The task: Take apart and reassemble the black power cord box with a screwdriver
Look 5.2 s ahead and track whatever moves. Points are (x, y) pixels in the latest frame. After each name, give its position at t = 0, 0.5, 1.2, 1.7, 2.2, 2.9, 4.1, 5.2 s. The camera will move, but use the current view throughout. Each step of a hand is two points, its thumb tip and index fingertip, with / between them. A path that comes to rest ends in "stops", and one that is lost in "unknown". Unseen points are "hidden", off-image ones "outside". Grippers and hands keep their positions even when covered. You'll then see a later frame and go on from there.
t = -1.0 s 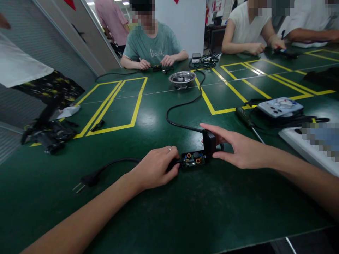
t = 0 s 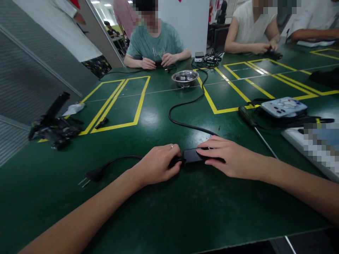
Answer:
black box top cover: (194, 155) (194, 154) (194, 153) (195, 150) stops
power cord with circuit board: (194, 159) (194, 158) (194, 157) (195, 154) (195, 153) (196, 153) (195, 154) (196, 151)
green-handled screwdriver: (253, 125) (253, 125) (253, 125) (253, 125) (253, 125) (250, 126) (283, 98) (290, 95)
left hand: (179, 163)/(179, 160) (184, 166)/(190, 151) (186, 163)/(190, 150) (186, 165)/(194, 152) (185, 163)/(200, 152) (186, 163)/(199, 151) (186, 164)/(199, 151) (194, 161)/(207, 151)
right hand: (208, 162)/(194, 153) (206, 168)/(193, 150) (204, 165)/(196, 151) (225, 124)/(225, 116) (238, 120)/(249, 116) (239, 120)/(247, 117) (276, 87)/(289, 74) (286, 82)/(298, 74)

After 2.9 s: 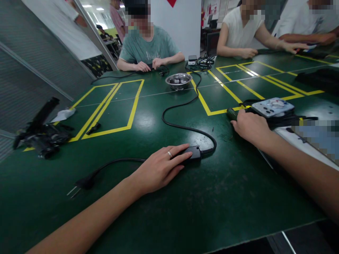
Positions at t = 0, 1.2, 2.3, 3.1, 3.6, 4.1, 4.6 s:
black box bottom shell: (191, 160) (190, 161) hidden (195, 154) stops
green-handled screwdriver: (243, 127) (268, 100) (274, 97) (267, 104) (265, 107) (265, 107) (260, 105)
left hand: (180, 166)/(193, 154) (181, 167)/(193, 154) (188, 164)/(201, 153) (191, 159)/(201, 149) (193, 159)/(201, 141) (193, 159)/(199, 146) (193, 159)/(199, 146)
right hand: (231, 121)/(240, 118) (260, 90)/(272, 78) (269, 85)/(279, 77) (267, 89)/(272, 84) (267, 92)/(272, 86) (266, 92)/(270, 86) (264, 104)/(265, 84)

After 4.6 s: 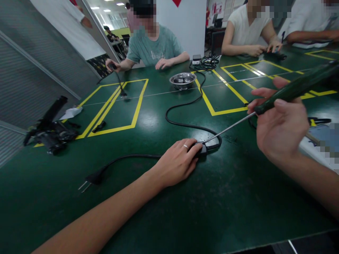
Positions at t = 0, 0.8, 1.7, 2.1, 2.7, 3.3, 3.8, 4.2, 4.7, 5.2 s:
green-handled screwdriver: (269, 105) (264, 102) (269, 108) (265, 102) (267, 106) (293, 103) (288, 105) (290, 106) (250, 111) (239, 117)
right hand: (274, 105)/(275, 83) (280, 89)/(264, 91) (284, 84)/(268, 94) (290, 87)/(266, 82) (287, 86)/(267, 86) (330, 71)/(308, 72) (304, 86)/(303, 75) (324, 80)/(315, 71) (278, 87)/(255, 97) (256, 100)/(244, 106)

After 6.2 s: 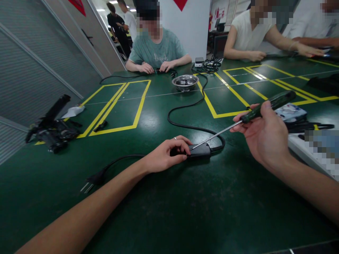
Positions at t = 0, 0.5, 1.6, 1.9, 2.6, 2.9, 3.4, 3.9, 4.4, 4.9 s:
right hand: (267, 100)/(254, 105) (265, 104)/(252, 105) (256, 115)/(252, 103) (257, 110)/(245, 112) (256, 117)/(247, 103) (248, 113)/(245, 118) (254, 114)/(249, 103) (246, 111)/(246, 115) (251, 117)/(245, 103) (249, 111)/(246, 105)

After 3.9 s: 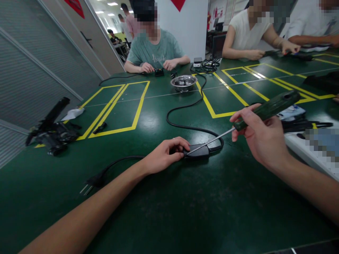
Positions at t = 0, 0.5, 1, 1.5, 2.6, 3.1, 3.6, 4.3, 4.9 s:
black box top cover: (197, 151) (197, 151) (197, 150) (199, 151) (145, 146) (117, 137) (94, 129) (186, 159) (218, 118)
black box bottom shell: (197, 158) (197, 158) (198, 158) (201, 161) (146, 156) (117, 152) (94, 148) stops
power cord with circuit board: (197, 154) (197, 154) (198, 153) (202, 156) (144, 151) (114, 148) (90, 146) (90, 146) (95, 145)
green-handled screwdriver: (243, 123) (243, 118) (257, 118) hidden (246, 144) (247, 144) (253, 141) stops
left hand: (183, 155)/(190, 152) (183, 157)/(190, 152) (184, 156)/(190, 153) (185, 155)/(191, 153) (144, 156)/(149, 141) unknown
right hand: (243, 112)/(243, 115) (248, 117)/(242, 103) (246, 112)/(243, 106) (243, 108)/(239, 106) (220, 130)/(223, 133) (222, 129)/(222, 120) (231, 117)/(234, 108) (190, 175)/(180, 154) (222, 108)/(217, 116)

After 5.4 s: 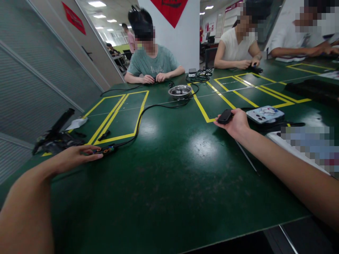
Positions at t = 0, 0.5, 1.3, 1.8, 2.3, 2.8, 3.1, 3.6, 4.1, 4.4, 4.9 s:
black box top cover: (225, 116) (220, 119) (211, 130) stops
black box bottom shell: (106, 153) (106, 153) (106, 153) (105, 152) (186, 145) (191, 162) (190, 164) (190, 164) (190, 164) (190, 167) (189, 164)
power cord with circuit board: (105, 150) (99, 140) (95, 130) (95, 129) (132, 128) (170, 144) (180, 153) (189, 157) stops
left hand: (105, 154)/(102, 151) (101, 143)/(93, 141) (100, 133)/(88, 132) (99, 131)/(89, 127) (136, 132)/(128, 126) (171, 149)/(168, 140) (179, 161)/(177, 146) (176, 160)/(177, 156) (176, 163)/(178, 158) (182, 170)/(183, 152) (184, 169)/(184, 154)
right hand: (230, 110)/(226, 111) (225, 108)/(216, 112) (156, 159)/(150, 154) (113, 158)/(111, 150) (191, 150)/(191, 147) (198, 170)/(195, 163) (200, 159)/(194, 144) (205, 156)/(202, 151) (206, 157)/(205, 153) (206, 156)/(205, 153) (206, 158)/(203, 155)

